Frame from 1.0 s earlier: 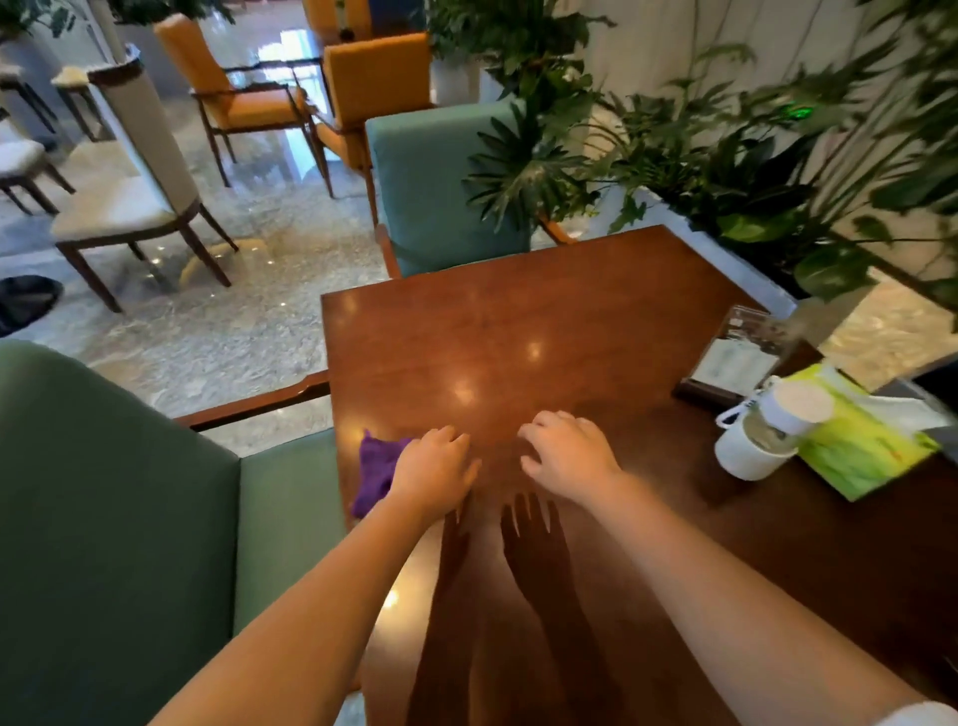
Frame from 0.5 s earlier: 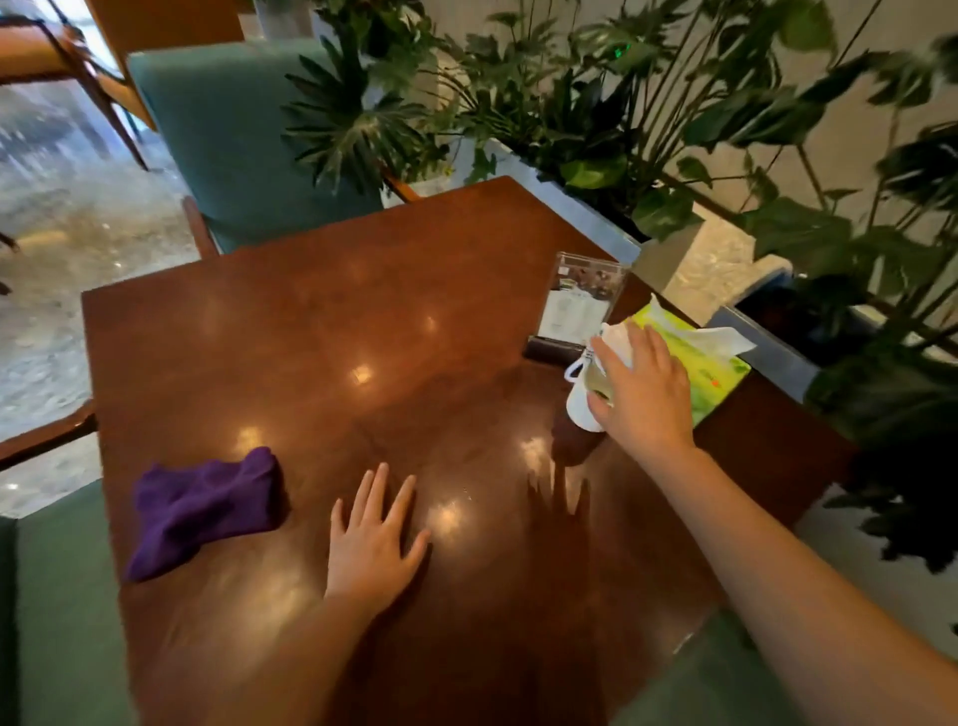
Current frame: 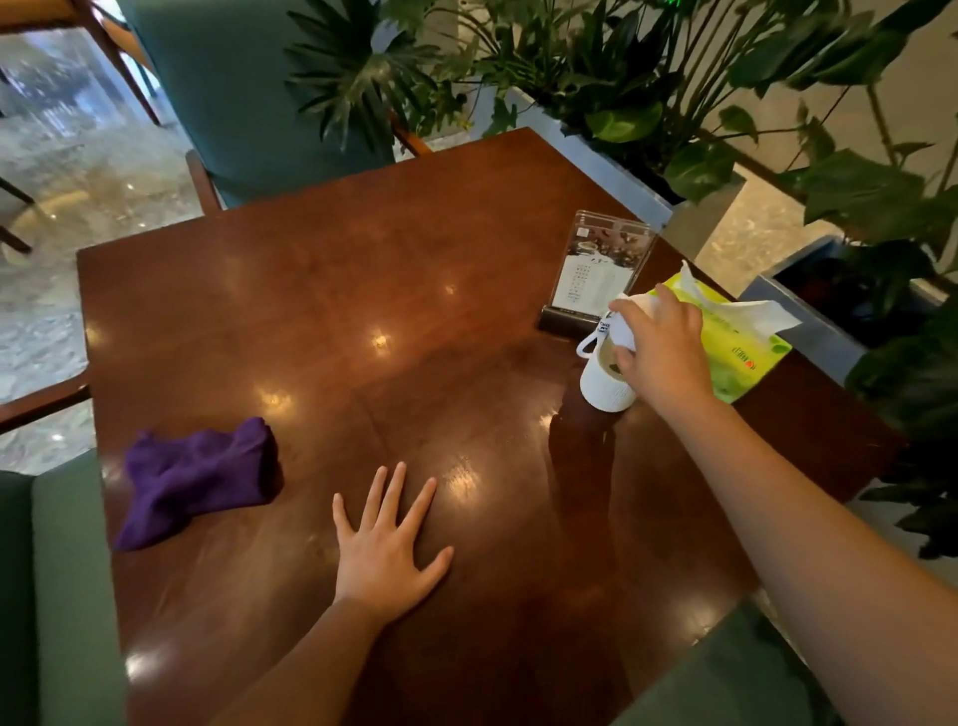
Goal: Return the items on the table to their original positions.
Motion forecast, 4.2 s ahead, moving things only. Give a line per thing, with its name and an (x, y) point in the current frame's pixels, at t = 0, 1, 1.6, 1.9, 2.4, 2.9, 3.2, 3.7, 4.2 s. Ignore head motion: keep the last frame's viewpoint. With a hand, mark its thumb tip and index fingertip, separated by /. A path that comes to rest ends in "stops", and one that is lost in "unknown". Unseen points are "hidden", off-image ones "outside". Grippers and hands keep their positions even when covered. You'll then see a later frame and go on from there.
white lidded bottle with strap: (617, 359) (335, 374) (341, 365) stops
acrylic menu stand: (594, 278) (594, 278) (594, 278) (594, 278) (594, 278) (585, 285) (520, 301) (437, 319) (436, 329)
left hand: (452, 542)/(428, 473) (448, 542)/(429, 472) (448, 542)/(429, 472) (502, 507)/(477, 447) (546, 521)/(519, 457) (547, 521)/(520, 456) (550, 524)/(522, 458) (549, 517)/(525, 452) (551, 516)/(527, 445)
right hand: (624, 341)/(616, 303) (325, 357)/(284, 328) (371, 372)/(345, 326) (493, 320)/(482, 295) (604, 275)/(587, 224) (595, 241)/(578, 226) (520, 255)/(497, 244) (429, 261)/(401, 255) (454, 282)/(443, 264)

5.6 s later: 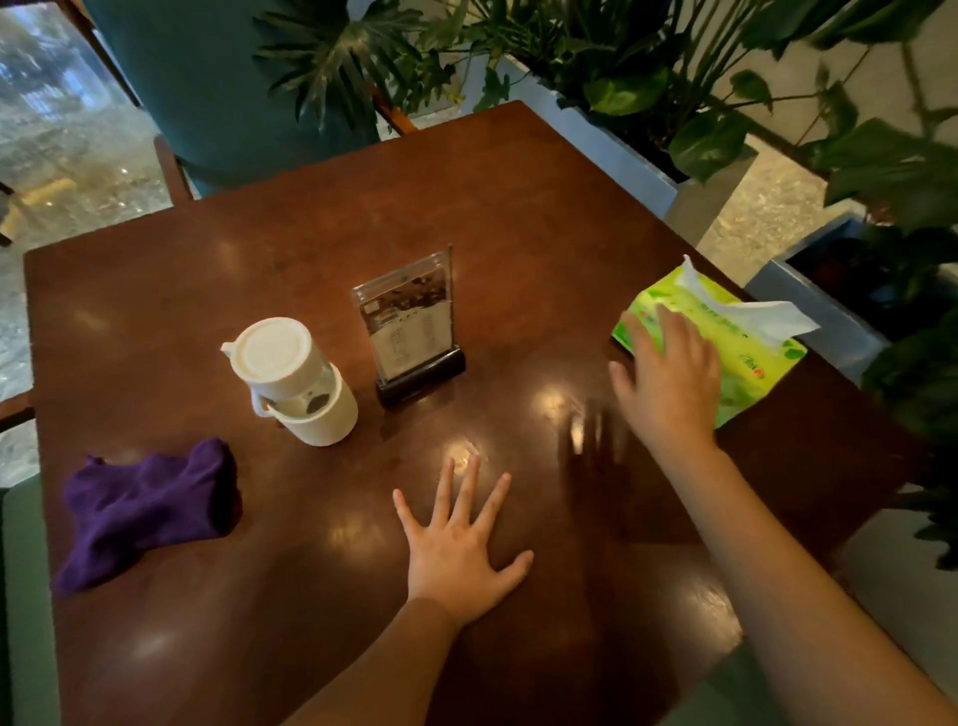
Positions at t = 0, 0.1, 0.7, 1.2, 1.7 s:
green tissue pack: (716, 343) (716, 343) (619, 335) (602, 337) (543, 304)
right hand: (625, 365)/(643, 312) (666, 375)/(697, 311) (627, 382)/(601, 310) (528, 380)/(572, 300) (500, 366)/(512, 286)

